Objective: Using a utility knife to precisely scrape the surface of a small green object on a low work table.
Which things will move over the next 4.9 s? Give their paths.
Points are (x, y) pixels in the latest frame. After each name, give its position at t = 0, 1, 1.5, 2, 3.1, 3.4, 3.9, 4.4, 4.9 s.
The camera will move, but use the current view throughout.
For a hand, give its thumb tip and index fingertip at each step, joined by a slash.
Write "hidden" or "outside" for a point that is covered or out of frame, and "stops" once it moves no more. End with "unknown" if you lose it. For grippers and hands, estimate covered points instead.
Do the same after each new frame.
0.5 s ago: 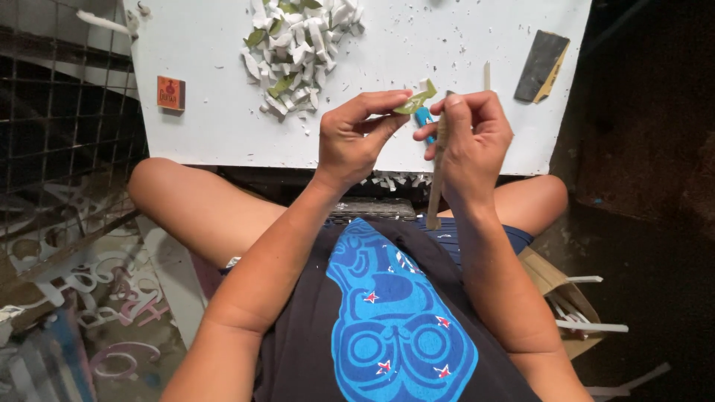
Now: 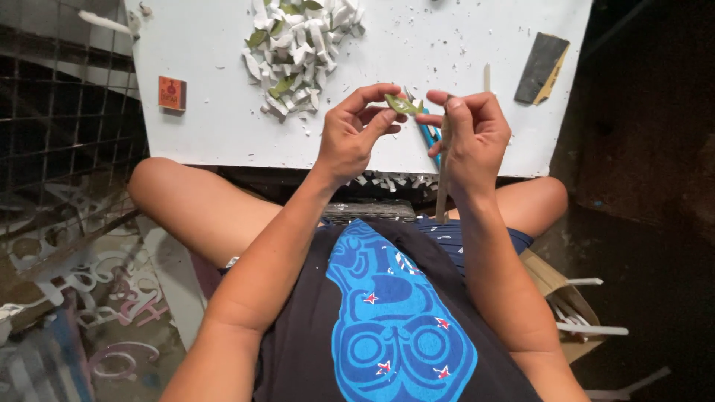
curved green and white cutout: (403, 106) (404, 74) (441, 12) (446, 5) stops
long thin metal file: (445, 165) (460, 129) (462, 130) (461, 129) (462, 130) (461, 132) (456, 135) (455, 134) (428, 145)
leaf-shaped green and white cutout: hidden hidden hidden hidden hidden hidden hidden (368, 61) (373, 86)
left hand: (396, 111)/(397, 86) (392, 58)/(404, 47) (433, 11)/outside outside outside (331, 31)/(328, 19) (356, 13)/(350, 0) (365, 67)/(357, 49) (369, 97)/(367, 67)
right hand: (458, 97)/(455, 110) (462, 75)/(462, 80) (460, 75)/(457, 79) (462, 73)/(458, 79) (464, 76)/(460, 81) (464, 77)/(464, 82) (461, 81)/(460, 86) (457, 80)/(457, 84) (415, 86)/(415, 93)

